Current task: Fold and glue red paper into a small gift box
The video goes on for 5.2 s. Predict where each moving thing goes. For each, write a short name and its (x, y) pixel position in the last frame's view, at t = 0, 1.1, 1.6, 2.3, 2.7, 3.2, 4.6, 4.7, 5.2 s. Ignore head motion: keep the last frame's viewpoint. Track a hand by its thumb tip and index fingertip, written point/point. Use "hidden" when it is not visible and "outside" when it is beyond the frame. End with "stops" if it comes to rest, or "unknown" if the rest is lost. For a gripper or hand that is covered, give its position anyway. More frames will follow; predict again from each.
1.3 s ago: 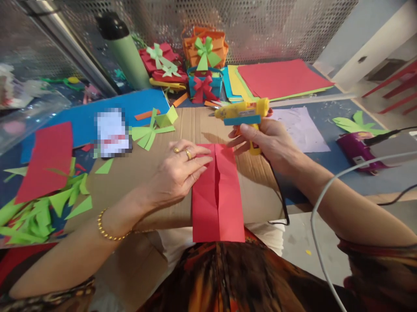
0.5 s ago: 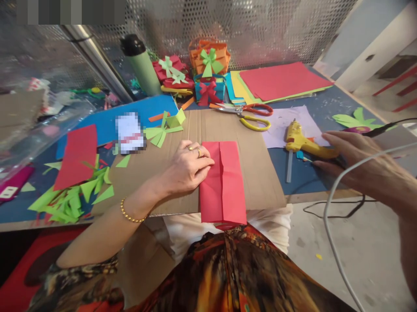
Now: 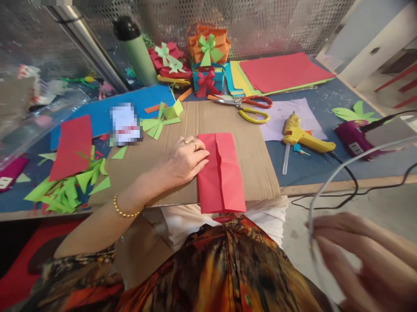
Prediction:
folded red paper: (220, 173) (222, 177) (227, 178) (227, 179) (227, 179) (227, 180) (222, 181) (224, 180) (235, 180)
left hand: (206, 158)/(208, 158) (216, 151)/(219, 151) (219, 148)/(218, 153) (221, 145)/(219, 153) (218, 142)/(218, 147) (220, 145)/(215, 151) (224, 143)/(217, 150) (224, 145)/(218, 151) (227, 143)/(230, 148)
right hand: (312, 248)/(299, 244) (244, 206)/(233, 178) (238, 159)/(234, 165) (240, 157)/(236, 166) (240, 157)/(236, 166) (240, 157)/(235, 165) (250, 149)/(243, 153) (250, 149)/(244, 153) (249, 151)/(246, 156)

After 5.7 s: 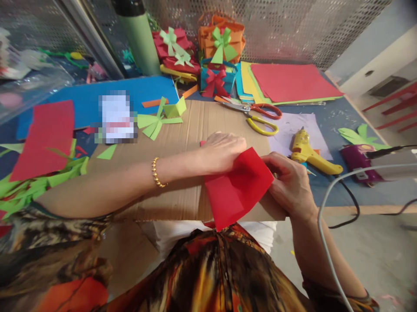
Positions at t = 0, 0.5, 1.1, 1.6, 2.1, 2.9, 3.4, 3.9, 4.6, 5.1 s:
folded red paper: (238, 187) (215, 184) (207, 174) (212, 170) (215, 163) (211, 167) (223, 176) (233, 183) (234, 181) (237, 176)
left hand: (233, 155)/(234, 160) (233, 160)/(227, 164) (226, 160)/(216, 160) (232, 158)/(221, 160) (238, 153)/(229, 153) (231, 151)/(228, 154) unknown
right hand: (255, 164)/(252, 170) (257, 177)/(247, 181) (246, 193)/(241, 199) (240, 189)/(240, 199) (241, 189)/(240, 200) (253, 191)/(244, 196) (264, 142)/(247, 158) (311, 85)/(255, 131) (245, 122)/(252, 146) (242, 125)/(257, 147)

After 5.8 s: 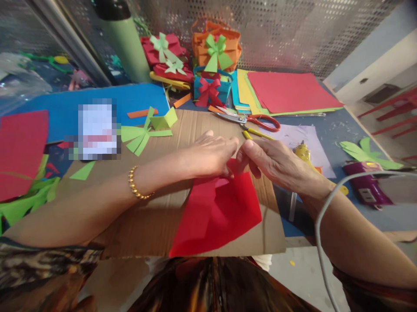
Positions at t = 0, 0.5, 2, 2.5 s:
folded red paper: (220, 208) (202, 192) (199, 190) (190, 193)
yellow hot glue gun: (304, 155) (304, 155) (297, 162) (296, 163)
left hand: (228, 170)/(228, 165) (224, 165)/(213, 161) (223, 164)/(212, 164) (221, 170)/(207, 166)
right hand: (238, 140)/(241, 166) (249, 163)/(242, 169) (303, 176)/(303, 176) (306, 171)/(304, 180)

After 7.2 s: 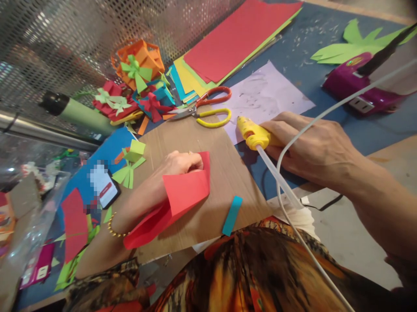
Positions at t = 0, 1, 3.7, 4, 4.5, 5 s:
folded red paper: (177, 198) (177, 194) hidden (199, 184) (203, 197) (199, 187)
yellow hot glue gun: (255, 135) (255, 137) hidden (205, 143) stops
right hand: (262, 141)/(262, 135) (260, 143)/(261, 135) (228, 184)/(170, 199) (216, 183)/(206, 190) (227, 176)/(211, 200) (224, 163)/(186, 175)

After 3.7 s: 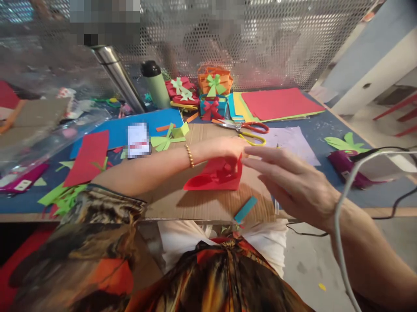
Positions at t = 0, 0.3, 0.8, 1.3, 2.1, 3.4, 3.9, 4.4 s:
folded red paper: hidden (226, 174) (235, 180) (234, 173) (247, 193) hidden (236, 200) (229, 199)
right hand: (269, 174)/(240, 161) (257, 172)/(245, 174) (266, 171)/(256, 178) (269, 162)/(243, 156) (230, 174)/(231, 175) unknown

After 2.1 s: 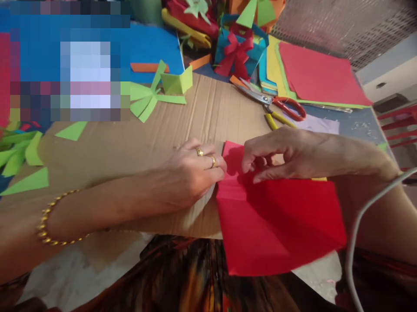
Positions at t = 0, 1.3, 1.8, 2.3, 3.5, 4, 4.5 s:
folded red paper: (274, 215) hidden (255, 222) (246, 220) (264, 222) (282, 203) (279, 198)

